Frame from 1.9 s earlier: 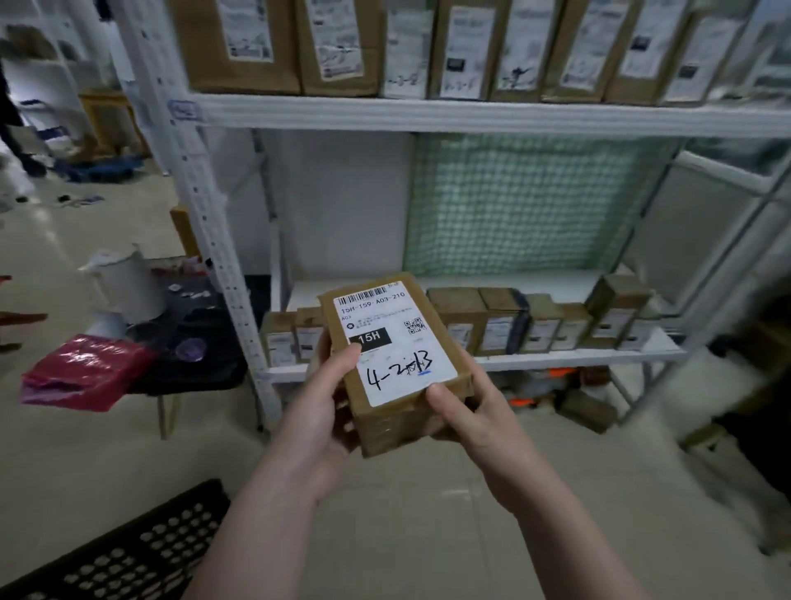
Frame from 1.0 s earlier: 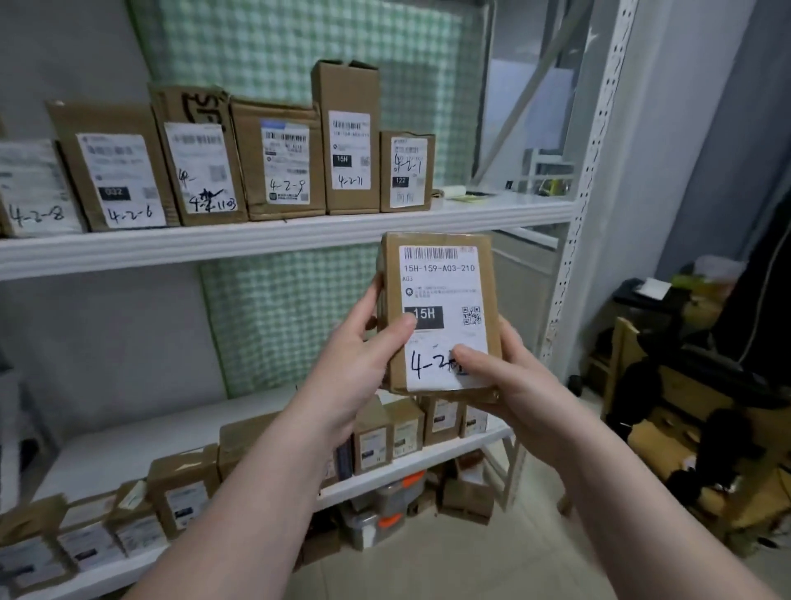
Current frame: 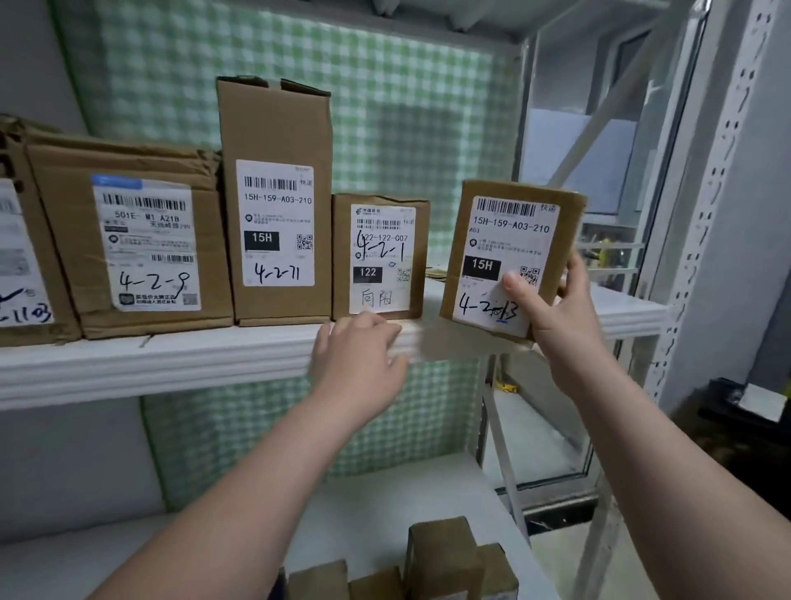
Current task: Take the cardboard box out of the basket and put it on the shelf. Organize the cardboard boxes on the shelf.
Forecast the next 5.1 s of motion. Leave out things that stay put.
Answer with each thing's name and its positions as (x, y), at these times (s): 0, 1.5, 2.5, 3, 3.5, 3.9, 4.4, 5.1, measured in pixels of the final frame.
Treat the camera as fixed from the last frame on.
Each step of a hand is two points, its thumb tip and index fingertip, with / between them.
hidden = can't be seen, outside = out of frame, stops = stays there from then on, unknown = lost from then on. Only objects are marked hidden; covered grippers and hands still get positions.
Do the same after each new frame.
small cardboard box labeled 4-2-13: (510, 262) (469, 249) (471, 258) (463, 259) stops
left hand: (402, 346)/(401, 322) (444, 298)/(434, 273) (451, 233)/(458, 182) (443, 232)/(448, 185) (409, 230)/(417, 185) (368, 319)/(368, 321) (395, 328)/(401, 305) (281, 328)/(283, 319)
right hand: (504, 274)/(552, 239) (478, 242)/(496, 240) (475, 259)/(465, 246) (465, 267)/(454, 251) (468, 260)/(507, 220) (453, 311)/(454, 319) (451, 311)/(445, 322) (333, 318)/(326, 320)

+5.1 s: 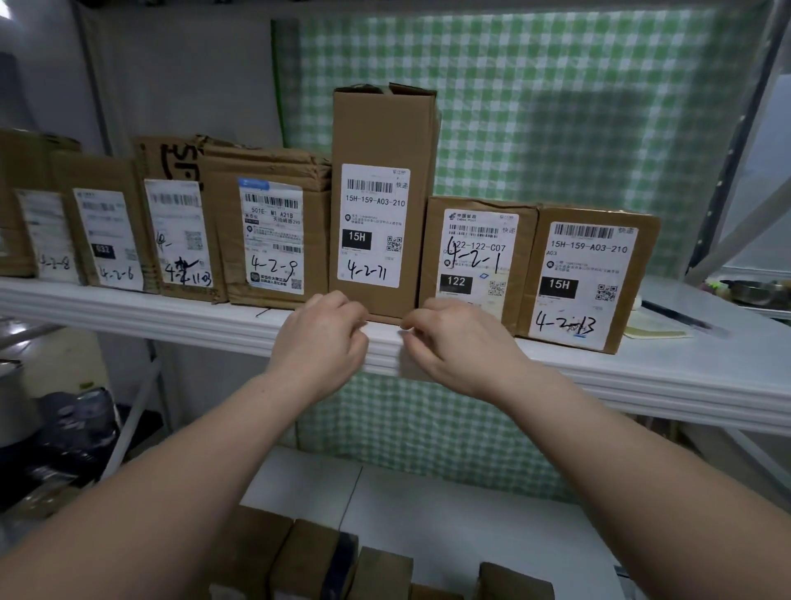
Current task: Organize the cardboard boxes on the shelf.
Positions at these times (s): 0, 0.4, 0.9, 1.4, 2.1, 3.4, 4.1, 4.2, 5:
left hand: (358, 324)/(366, 315) (295, 312)/(304, 307) (196, 291)/(207, 299) (148, 303)/(160, 298) outside/(2, 282) outside outside outside outside
right hand: (402, 324)/(402, 323) (373, 314)/(378, 319) (267, 302)/(277, 305) (204, 296)/(209, 291) (104, 285)/(73, 274) outside outside outside outside

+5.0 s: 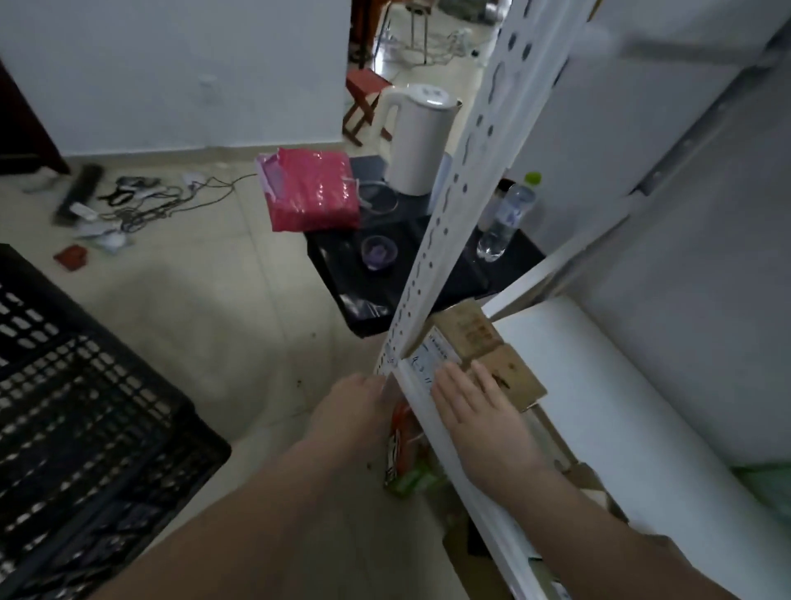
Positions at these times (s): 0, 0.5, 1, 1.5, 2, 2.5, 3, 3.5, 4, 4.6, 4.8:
left hand: (388, 394)/(393, 372) (409, 406)/(415, 366) (411, 407)/(413, 367) (399, 410)/(413, 368) (446, 382)/(455, 350) (489, 376)/(489, 359) (502, 400)/(520, 352) (554, 501)/(582, 481) outside outside outside
right hand: (443, 429)/(424, 372) (422, 415)/(412, 377) (422, 409)/(411, 374) (462, 455)/(458, 417) (462, 459)/(461, 420) (481, 481)/(482, 441) (502, 531)/(496, 485) (528, 553)/(530, 511) outside outside outside

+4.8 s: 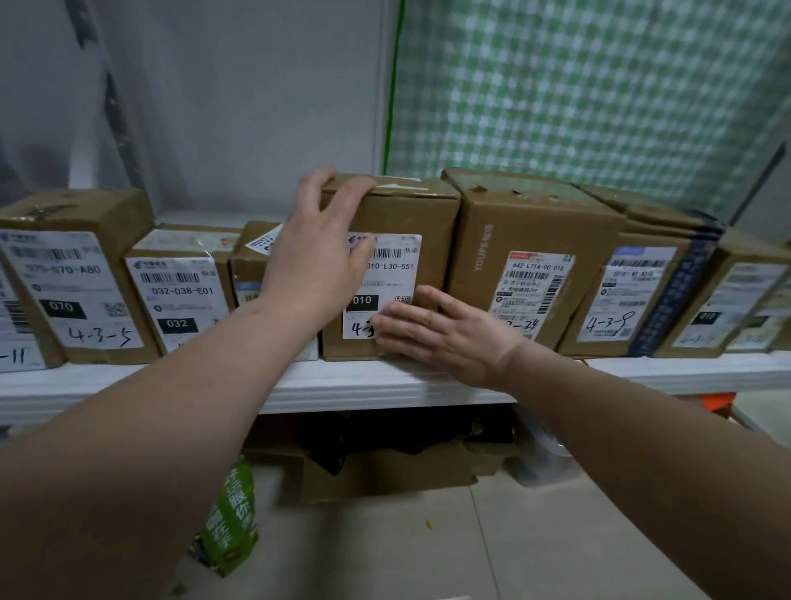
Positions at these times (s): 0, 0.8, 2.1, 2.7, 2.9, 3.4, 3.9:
left hand: (373, 230)/(368, 170) (403, 216)/(380, 162) (644, 258)/(643, 203) outside outside/(788, 240) outside/(782, 241) outside
right hand: (428, 343)/(379, 323) (509, 337)/(507, 309) (700, 307)/(724, 323) outside outside outside outside

